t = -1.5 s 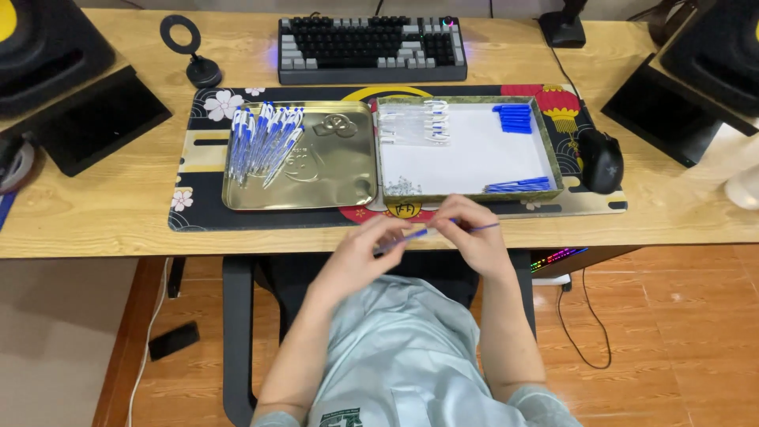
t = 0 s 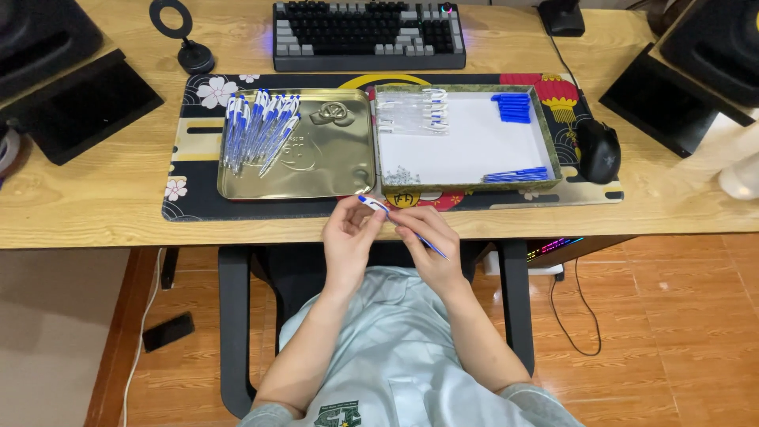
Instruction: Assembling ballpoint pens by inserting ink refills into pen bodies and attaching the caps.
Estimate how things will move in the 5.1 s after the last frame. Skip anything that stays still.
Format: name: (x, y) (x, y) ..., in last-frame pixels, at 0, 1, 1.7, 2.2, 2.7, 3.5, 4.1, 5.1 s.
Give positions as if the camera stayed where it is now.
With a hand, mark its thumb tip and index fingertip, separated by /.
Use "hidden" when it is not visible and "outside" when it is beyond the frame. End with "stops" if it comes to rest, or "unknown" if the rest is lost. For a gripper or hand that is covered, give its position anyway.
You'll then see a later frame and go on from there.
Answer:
thin blue ink refill: (427, 243) (444, 214) (466, 221) (467, 214) (442, 221) (433, 219) (420, 235) hidden
clear pen body with white clip: (377, 208) (392, 228) (406, 234) (384, 240) (384, 244) (380, 247) (360, 240) hidden
blue plastic pen plunger: (363, 199) (407, 214) (427, 224) (426, 230) (413, 232) (408, 229) (389, 218) (518, 107)
left hand: (384, 211)/(371, 194) (403, 236)/(393, 222) (408, 241)/(416, 221) (403, 233)/(402, 231) (411, 242)/(408, 231) (398, 236)/(402, 231) (380, 221)/(390, 214) (376, 213)/(397, 213)
right hand: (397, 224)/(390, 214) (428, 216)/(407, 217) (432, 222)/(427, 214) (441, 216)/(428, 217) (422, 222)/(410, 219) (416, 220)/(407, 223) (394, 232)/(395, 222) (526, 111)/(525, 102)

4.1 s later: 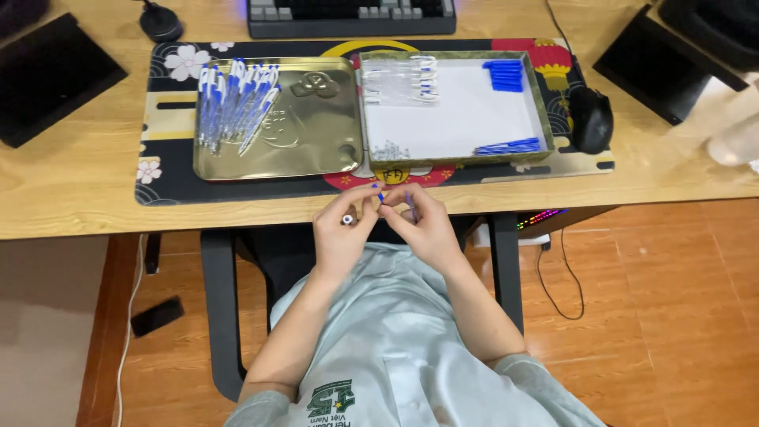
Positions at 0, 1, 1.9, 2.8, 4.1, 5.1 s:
thin blue ink refill: (412, 211) hidden hidden hidden (460, 143) (490, 180)
clear pen body with white clip: (349, 218) hidden hidden hidden hidden (420, 198)
blue plastic pen plunger: (379, 195) (511, 70) (494, 65) hidden (504, 64) (504, 64)
left hand: (369, 197)/(380, 189) (365, 189)/(387, 189) (387, 202)/(402, 206) (381, 197)/(399, 214) (388, 221)/(406, 213) (381, 222)/(390, 210)
right hand: (384, 209)/(385, 198) (518, 76)/(518, 67) (489, 78)/(518, 57) (488, 61)/(488, 64) (450, 148)/(431, 147) (444, 184)/(439, 178)

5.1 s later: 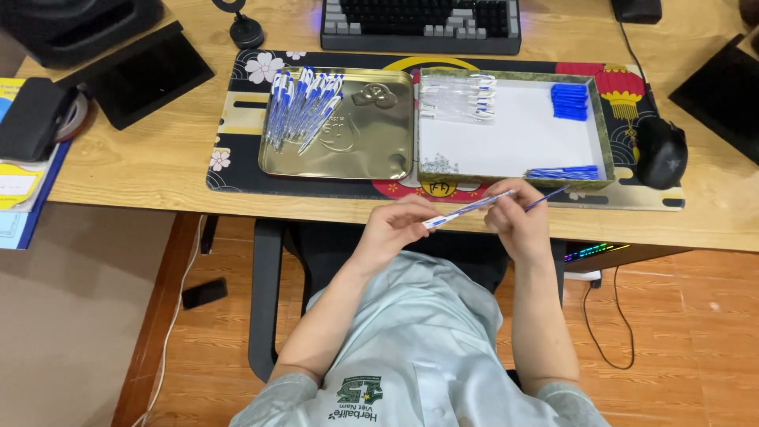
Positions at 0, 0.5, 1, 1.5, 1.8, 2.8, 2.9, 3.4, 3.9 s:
thin blue ink refill: (542, 199) (458, 158) (518, 37) (504, 43) (467, 57) (430, 103) (428, 103) (475, 100) (480, 125)
clear pen body with white clip: (467, 209) (417, 143) (483, 57) (479, 51) (456, 65) (462, 71) stops
thin blue ink refill: (472, 206) (417, 148) (422, 161) (410, 151) (416, 152) (408, 148) (408, 146) stops
left hand: (425, 227)/(435, 217) (423, 200)/(425, 206) (421, 199)/(421, 207) (409, 192)/(413, 198) (412, 192)/(419, 202) (406, 184)/(414, 187) (407, 184)/(414, 186) stops
right hand: (493, 198)/(489, 191) (415, 157)/(407, 155) (480, 26)/(480, 29) (498, 59)/(494, 62) (473, 65)/(472, 67) (406, 123)/(407, 113) (405, 117)/(407, 108) (467, 118)/(464, 120) (464, 146)/(459, 139)

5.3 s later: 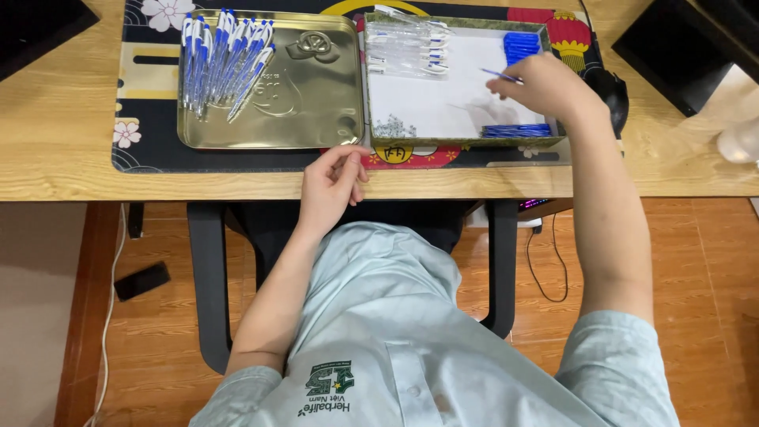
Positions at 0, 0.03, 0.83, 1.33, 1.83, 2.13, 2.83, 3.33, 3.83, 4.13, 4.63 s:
thin blue ink refill: (502, 76) (494, 67) (404, 4) (490, 20) (533, 121) (520, 122) (468, 165) (436, 187) (442, 195) (442, 199) (425, 230)
clear pen body with white clip: (250, 84) (250, 84) (250, 84) (250, 84) (250, 84) (247, 82) (368, 196) (405, 193) (384, 192) stops
blue plastic pen plunger: hidden hidden hidden hidden hidden hidden (412, 173) (425, 179) (390, 157) (383, 161) (365, 152)
left hand: (356, 156)/(370, 154) (356, 156)/(370, 155) (357, 161)/(370, 159) (298, 119)/(307, 106) (263, 111)/(254, 94) (247, 100)/(242, 98) (374, 197)/(371, 181) (396, 194)/(401, 199) (390, 188)/(397, 172) (386, 192)/(390, 173) (379, 178)/(377, 162)
right hand: (489, 86)/(505, 102) (481, 76)/(493, 91) (404, 11)/(413, 27) (471, 39)/(444, 42) (519, 134)/(491, 138) (507, 135)/(479, 142) (456, 170)/(434, 159) (425, 182)/(411, 166) (419, 187)/(393, 198) (424, 190)/(401, 195) (391, 197)/(383, 186)

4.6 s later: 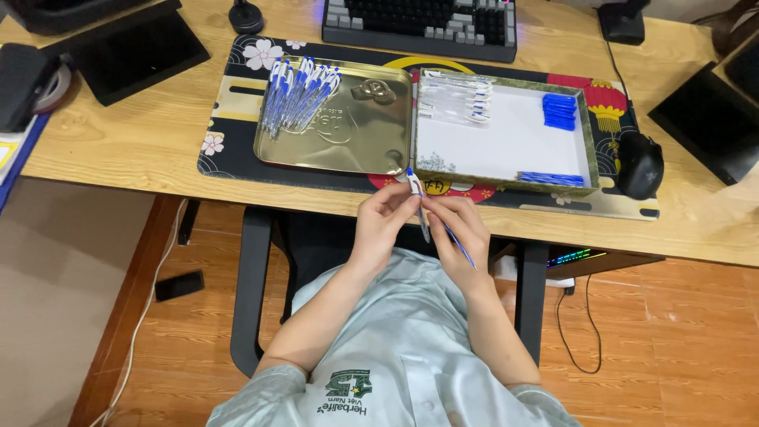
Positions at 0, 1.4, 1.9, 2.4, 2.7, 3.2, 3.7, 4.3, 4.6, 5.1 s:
thin blue ink refill: (457, 243) (472, 218) (485, 210) (490, 220) (490, 216) (503, 217) (511, 218) (516, 217) (532, 219) (505, 221)
clear pen body with white clip: (420, 208) (429, 211) (428, 210) (427, 216) (428, 218) (431, 221) (431, 224) (431, 225) (436, 225) (421, 226)
blue plastic pen plunger: (410, 172) (429, 194) (431, 203) (446, 204) (452, 208) (457, 210) (462, 213) (465, 210) (475, 210) (455, 219)
left hand: (419, 198)/(418, 184) (433, 212)/(431, 193) (435, 218)/(431, 200) (436, 217)/(433, 203) (442, 220)/(442, 204) (444, 223)/(445, 210) (447, 227)/(447, 213) stops
right hand: (429, 211)/(424, 200) (439, 208)/(444, 205) (497, 194)/(464, 206) (452, 214)/(453, 201) (445, 215)/(450, 202) (454, 211)/(458, 201) (462, 211)/(465, 204) (474, 207)/(469, 199) (494, 205)/(489, 197) (466, 211)/(466, 206)

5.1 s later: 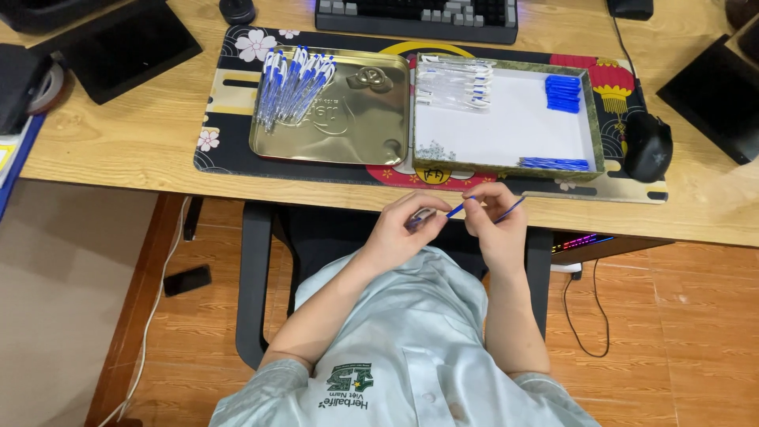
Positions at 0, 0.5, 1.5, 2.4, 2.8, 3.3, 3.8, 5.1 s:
thin blue ink refill: (509, 210) (502, 216) (493, 224) (487, 207) (484, 200) hidden hidden (530, 188)
clear pen body with white clip: (420, 218) (418, 222) (396, 222) (389, 204) (389, 201) (403, 209) hidden (455, 184)
blue plastic pen plunger: (457, 210) (451, 217) (451, 209) (431, 191) (440, 188) (553, 98) (571, 84) (561, 72)
left hand: (445, 217)/(451, 204) (445, 220)/(449, 216) (436, 210)/(437, 209) (415, 197)/(426, 203) (420, 187)/(428, 179) (425, 200)/(437, 195) (416, 195)/(434, 195) (402, 185)/(410, 177)
right hand: (468, 200)/(468, 195) (459, 205)/(461, 201) (457, 208)/(457, 203) (442, 203)/(441, 195) (445, 202)/(446, 194) (542, 117)/(540, 108) (580, 91)/(587, 93) (475, 186)/(471, 171)

